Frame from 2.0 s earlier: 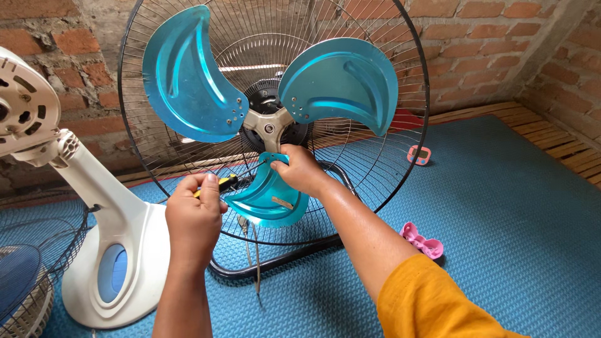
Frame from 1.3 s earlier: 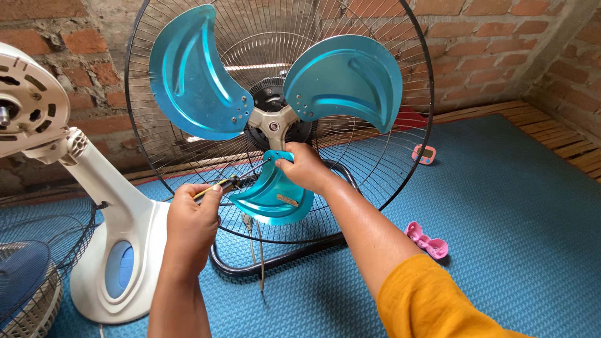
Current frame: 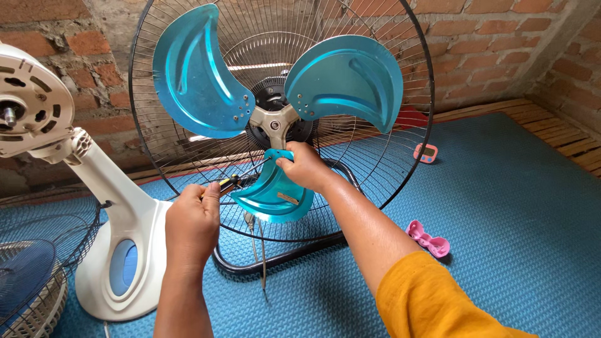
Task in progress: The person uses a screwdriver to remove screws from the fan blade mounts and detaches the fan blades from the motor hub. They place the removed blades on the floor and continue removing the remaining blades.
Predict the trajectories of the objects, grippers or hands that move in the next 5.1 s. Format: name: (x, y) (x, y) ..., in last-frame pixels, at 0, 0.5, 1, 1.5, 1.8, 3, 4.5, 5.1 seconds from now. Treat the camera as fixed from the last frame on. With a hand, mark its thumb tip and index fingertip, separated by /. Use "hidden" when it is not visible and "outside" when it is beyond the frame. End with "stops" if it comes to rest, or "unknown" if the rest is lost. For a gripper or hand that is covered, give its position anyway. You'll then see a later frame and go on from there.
teal fan blade with sticker: (275, 193) (275, 193) (271, 190) (271, 190) (272, 190) (271, 190) (262, 186) (269, 191)
left hand: (215, 188)/(211, 202) (220, 182)/(211, 190) (220, 184)/(204, 172) (220, 182)/(211, 172) (216, 184)/(218, 185) (236, 200)/(217, 186) (225, 185)/(219, 190) (217, 183)/(216, 183)
right hand: (277, 162)/(277, 157) (277, 162)/(276, 158) (277, 165)/(277, 158) (278, 165)/(281, 163) (278, 164)/(281, 162) (277, 165)/(280, 161) (277, 169)/(281, 142) (284, 167)/(265, 152)

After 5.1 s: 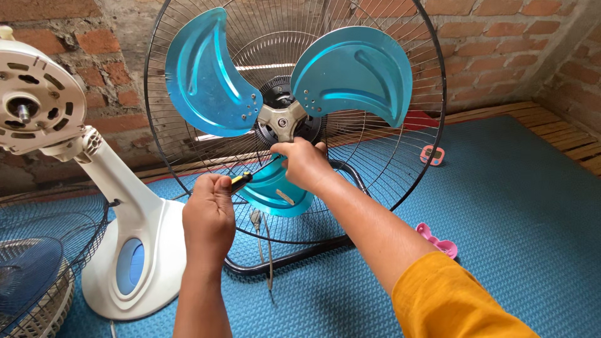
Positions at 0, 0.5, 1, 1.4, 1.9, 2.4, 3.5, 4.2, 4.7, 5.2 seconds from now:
yellow and black screwdriver: (244, 178) (244, 183) (251, 183) (251, 179) (246, 181) (249, 182) (251, 183) (260, 201) (234, 186) (242, 178)
teal fan blade with sticker: (277, 192) (284, 195) (288, 195) (288, 193) (288, 194) (288, 194) (288, 193) (284, 191) (283, 191) (300, 190)
left hand: (226, 183)/(225, 183) (226, 188)/(216, 188) (235, 178)/(233, 188) (246, 187)/(236, 186) (230, 177)/(218, 180) (239, 181)/(228, 203) (239, 180)/(226, 210) (256, 192)/(246, 195) (223, 183)/(214, 183) (230, 180)/(224, 179)
right hand: (292, 168)/(273, 153) (297, 165)/(275, 157) (300, 166)/(275, 156) (300, 170)/(274, 153) (301, 167)/(274, 154) (299, 167)/(273, 154) (293, 166)/(277, 155) (289, 166)/(277, 141) (290, 165)/(291, 146) (291, 156)/(299, 136)

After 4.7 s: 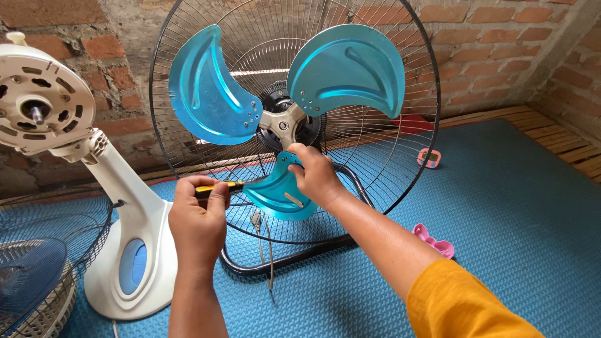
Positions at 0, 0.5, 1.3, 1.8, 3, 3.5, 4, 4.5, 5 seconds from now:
yellow and black screwdriver: (235, 187) (242, 178) (245, 179) (245, 181) (248, 183) (247, 177) (249, 181) (254, 183) (254, 182)
teal fan blade with sticker: (283, 192) (299, 191) (305, 192) (305, 192) (302, 194) (309, 194) stops
left hand: (224, 184)/(214, 183) (230, 181)/(225, 179) (235, 189)/(226, 173) (230, 182)/(214, 178) (235, 181)/(232, 207) (237, 190)/(224, 182) (236, 185)/(226, 188) (240, 187)/(229, 206) (241, 183)/(238, 185)
right hand: (290, 167)/(290, 148) (290, 158)/(298, 138) (286, 153)/(298, 139) (286, 152)/(301, 147) (288, 163)/(281, 154) (294, 170)/(281, 155) (294, 171)/(282, 159) (294, 172)/(283, 156) (295, 170)/(284, 151)

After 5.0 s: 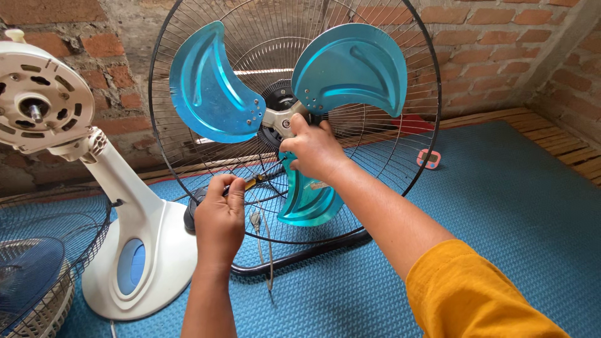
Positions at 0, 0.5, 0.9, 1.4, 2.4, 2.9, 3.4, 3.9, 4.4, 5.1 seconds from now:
yellow and black screwdriver: (254, 181) (236, 189) (233, 182) (247, 185) (254, 186) (250, 178) (252, 179) (255, 185) (253, 182) (258, 192)
teal fan blade with sticker: (309, 194) (293, 193) stops
left hand: (241, 182)/(237, 185) (231, 197)/(228, 200) (239, 194)/(230, 207) (245, 196)/(242, 200) (250, 196)/(243, 190) (237, 185)/(228, 181) (240, 185)/(225, 178) (247, 197)/(234, 193) (238, 183)/(235, 194) (261, 207)/(246, 204)
right hand: (294, 170)/(283, 150) (290, 161)/(293, 145) (292, 154)/(293, 149) (288, 159)/(294, 149) (288, 165)/(296, 160) (288, 164)/(293, 156) (289, 165)/(294, 156) (290, 166)/(298, 159) stops

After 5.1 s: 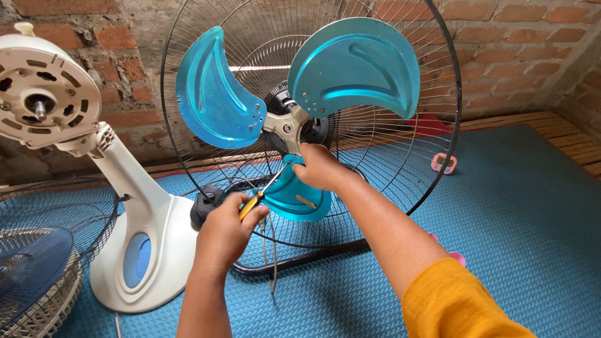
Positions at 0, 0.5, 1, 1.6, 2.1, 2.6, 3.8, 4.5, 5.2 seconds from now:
yellow and black screwdriver: (259, 195) (269, 186) (283, 170) (271, 159) (295, 175) (285, 173) (288, 167) (281, 154) (273, 154)
left hand: (262, 211)/(247, 207) (277, 183)/(272, 181) (288, 172)/(284, 164) (284, 163)/(284, 175) (289, 167)/(284, 162) (288, 170)/(282, 161) (289, 170)/(283, 163) (287, 160)/(281, 169) (286, 161)/(283, 160)

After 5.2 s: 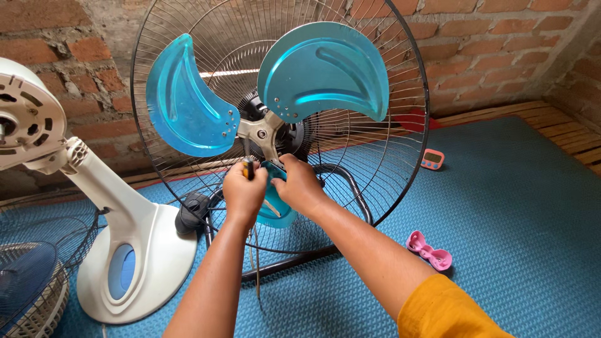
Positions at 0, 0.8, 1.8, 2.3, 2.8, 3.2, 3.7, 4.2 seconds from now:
yellow and black screwdriver: (248, 162) (240, 162) (315, 192) (405, 215) (395, 224) (398, 221) (408, 230) (340, 250)
teal fan blade with sticker: (275, 200) (278, 204) (354, 254) (447, 252) (466, 232) (465, 232) (421, 257) (361, 284)
left hand: (262, 168)/(259, 168) (262, 170)/(265, 178) (323, 208)/(317, 212) (405, 234)/(396, 232) (395, 237)/(385, 236) (399, 234)/(391, 234) (412, 244)/(401, 240) (349, 267)/(339, 261)
right hand: (273, 181)/(281, 159) (275, 182)/(288, 181) (340, 225)/(341, 208) (437, 221)/(439, 211) (485, 209)/(491, 210) (486, 209)/(489, 213) (432, 228)/(425, 223) (382, 271)/(378, 263)

